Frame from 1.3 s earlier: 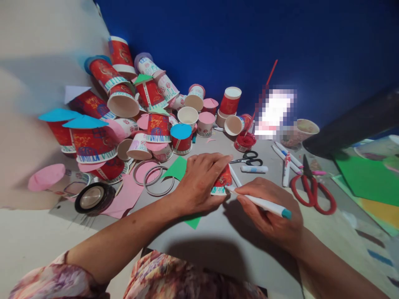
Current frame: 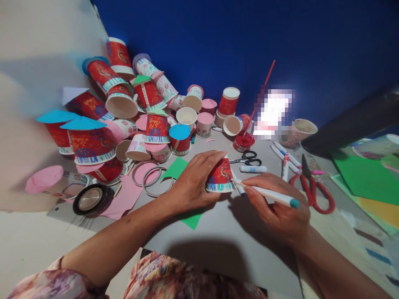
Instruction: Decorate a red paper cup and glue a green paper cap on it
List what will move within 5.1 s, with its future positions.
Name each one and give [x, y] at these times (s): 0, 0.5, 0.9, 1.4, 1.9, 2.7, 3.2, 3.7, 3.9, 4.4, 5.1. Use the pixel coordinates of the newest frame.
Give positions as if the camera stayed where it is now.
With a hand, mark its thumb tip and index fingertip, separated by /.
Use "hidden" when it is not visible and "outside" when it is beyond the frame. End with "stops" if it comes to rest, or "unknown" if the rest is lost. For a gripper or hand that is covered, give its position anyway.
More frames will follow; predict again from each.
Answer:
red paper cup with striped rim: [220, 176] [221, 178] [221, 180] [221, 180] [222, 182] [221, 180] [224, 172] [225, 167] [223, 166] [231, 165] [219, 158]
white marker with teal end: [268, 194] [266, 200] [266, 204] [261, 202] [257, 206] [259, 207] [285, 187] [272, 186] [280, 185] [280, 170] [284, 166]
left hand: [220, 189]/[231, 155] [223, 191]/[233, 156] [225, 193]/[233, 158] [224, 192]/[231, 158] [224, 194]/[232, 160] [225, 193]/[230, 159] [216, 188]/[227, 151] [222, 187]/[221, 150] [224, 186]/[217, 149] [221, 191]/[217, 146] [222, 176]/[212, 139]
right hand: [248, 187]/[243, 186] [245, 191]/[239, 190] [243, 195]/[235, 193] [240, 195]/[235, 194] [239, 199]/[233, 196] [239, 198]/[233, 195] [261, 178]/[257, 169] [251, 182]/[246, 171] [249, 182]/[248, 170] [254, 172]/[252, 163] [260, 168]/[260, 155]

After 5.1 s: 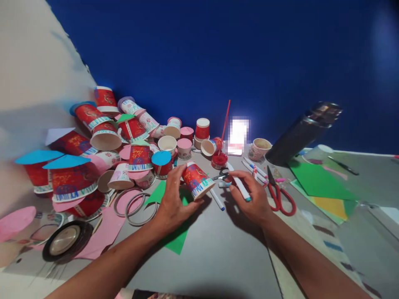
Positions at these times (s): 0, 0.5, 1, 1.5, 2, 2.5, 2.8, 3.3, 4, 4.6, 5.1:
red paper cup with striped rim: [197, 180] [196, 182] [195, 184] [198, 184] [198, 185] [195, 181] [192, 178] [193, 178] [194, 180] [201, 186] [194, 171]
white marker with teal end: [239, 183] [245, 176] [247, 180] [246, 180] [244, 182] [245, 178] stops
white marker with blue end: [216, 198] [216, 198] [216, 198] [216, 198] [216, 198] [216, 198] [216, 198] [215, 191] [220, 184] [221, 187] [220, 188]
left hand: [203, 196]/[189, 165] [199, 194]/[190, 167] [201, 197]/[191, 168] [193, 197]/[193, 169] [191, 197]/[190, 167] [192, 193]/[189, 164] [195, 188]/[187, 161] [195, 188]/[183, 161] [180, 168]/[197, 175] [199, 186]/[191, 173] [188, 164]/[193, 170]
right hand: [232, 185]/[230, 174] [252, 187]/[239, 172] [254, 187]/[240, 178] [253, 186]/[239, 180] [247, 180]/[243, 177] [226, 186]/[225, 185] [208, 207]/[214, 191] [219, 198]/[217, 190] [227, 193]/[226, 184] [226, 194]/[225, 184] [227, 193]/[223, 185]

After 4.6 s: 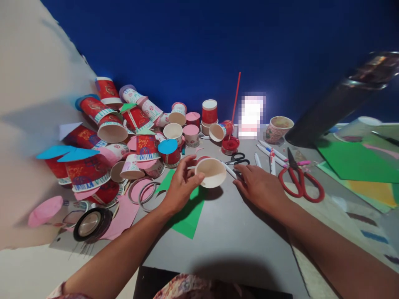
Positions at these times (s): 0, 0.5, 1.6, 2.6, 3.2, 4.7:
red paper cup with striped rim: [209, 172] [201, 157] [199, 146] stops
green paper sheet with traced circle: [186, 208] [186, 208] [207, 215] [196, 210] [197, 204] [220, 208]
black-handled scissors: [236, 160] [236, 160] [236, 160] [238, 160] [248, 170] [262, 179]
white marker with blue end: [231, 172] [232, 174] [227, 179] [234, 183] stops
left hand: [205, 172]/[198, 159] [194, 149]/[201, 156] [208, 245]/[214, 221] [191, 221]/[190, 224] [194, 220]/[187, 208] [228, 196]/[225, 193]
right hand: [237, 179]/[236, 170] [238, 179]/[234, 171] [236, 182]/[237, 184] [254, 156]/[246, 156] [245, 184]/[237, 177] [247, 197]/[246, 188]

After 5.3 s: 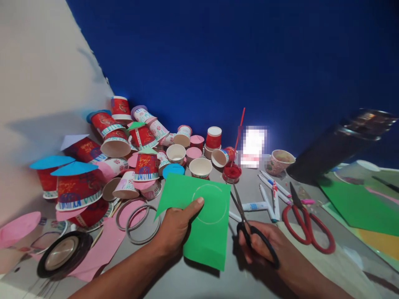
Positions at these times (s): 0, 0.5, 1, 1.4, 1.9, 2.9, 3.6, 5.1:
green paper sheet with traced circle: [203, 218] [203, 219] [202, 219] [201, 218] [199, 219] [198, 221] [195, 222] [189, 225]
black-handled scissors: [246, 226] [242, 230] [242, 230] [242, 231] [241, 232] [241, 233] [241, 236] [245, 246]
left hand: [206, 199]/[208, 200] [209, 202]/[210, 205] [208, 202]/[209, 205] [206, 199]/[206, 198] [204, 195]/[203, 197] [208, 199]/[206, 204] [206, 199]/[204, 204] [207, 208]/[204, 209]
right hand: [249, 233]/[241, 250] [247, 244]/[242, 258] [243, 243]/[243, 259] [242, 245]/[244, 261] [241, 246]/[247, 264] [246, 251]/[248, 266] [245, 254]/[252, 269] [249, 264]/[261, 279]

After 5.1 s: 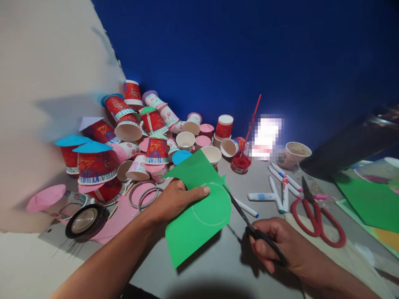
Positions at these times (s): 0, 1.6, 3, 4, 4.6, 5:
green paper sheet with traced circle: [197, 205] [193, 218] hidden [206, 182] [206, 181] [208, 184]
black-handled scissors: [251, 228] [252, 243] [262, 220] [248, 221] stops
left hand: [215, 191]/[212, 192] [212, 215]/[198, 217] unknown
right hand: [254, 243]/[263, 259] [260, 268]/[264, 275] [272, 233]/[265, 251] [245, 232]/[249, 249] [250, 235]/[252, 251] [253, 236]/[252, 251]

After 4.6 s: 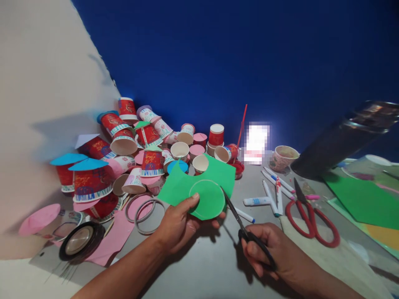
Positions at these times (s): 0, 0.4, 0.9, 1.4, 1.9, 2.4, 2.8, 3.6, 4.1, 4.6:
green paper sheet with traced circle: [201, 191] [203, 193] [203, 193] [205, 194] [203, 197] [201, 198] [200, 200] [200, 199] [203, 204] [203, 210]
black-handled scissors: [244, 231] [244, 230] [245, 231] [247, 234] [247, 235] [247, 237] [247, 239] [247, 239] [245, 241] [247, 246]
left hand: [204, 194]/[214, 198] [205, 195]/[217, 202] [201, 197]/[216, 205] [201, 199]/[218, 206] [201, 202]/[220, 214] [201, 204]/[219, 220] [201, 206]/[219, 219] [200, 201]/[212, 207] [202, 206]/[210, 209] [203, 213]/[211, 219]
right hand: [244, 242]/[250, 259] [246, 243]/[250, 259] [248, 246]/[257, 264] [247, 246]/[260, 269] [249, 250]/[257, 267] [250, 253]/[259, 269] [249, 254]/[258, 269] [250, 254]/[259, 271] [247, 256]/[258, 273] [246, 262]/[256, 275]

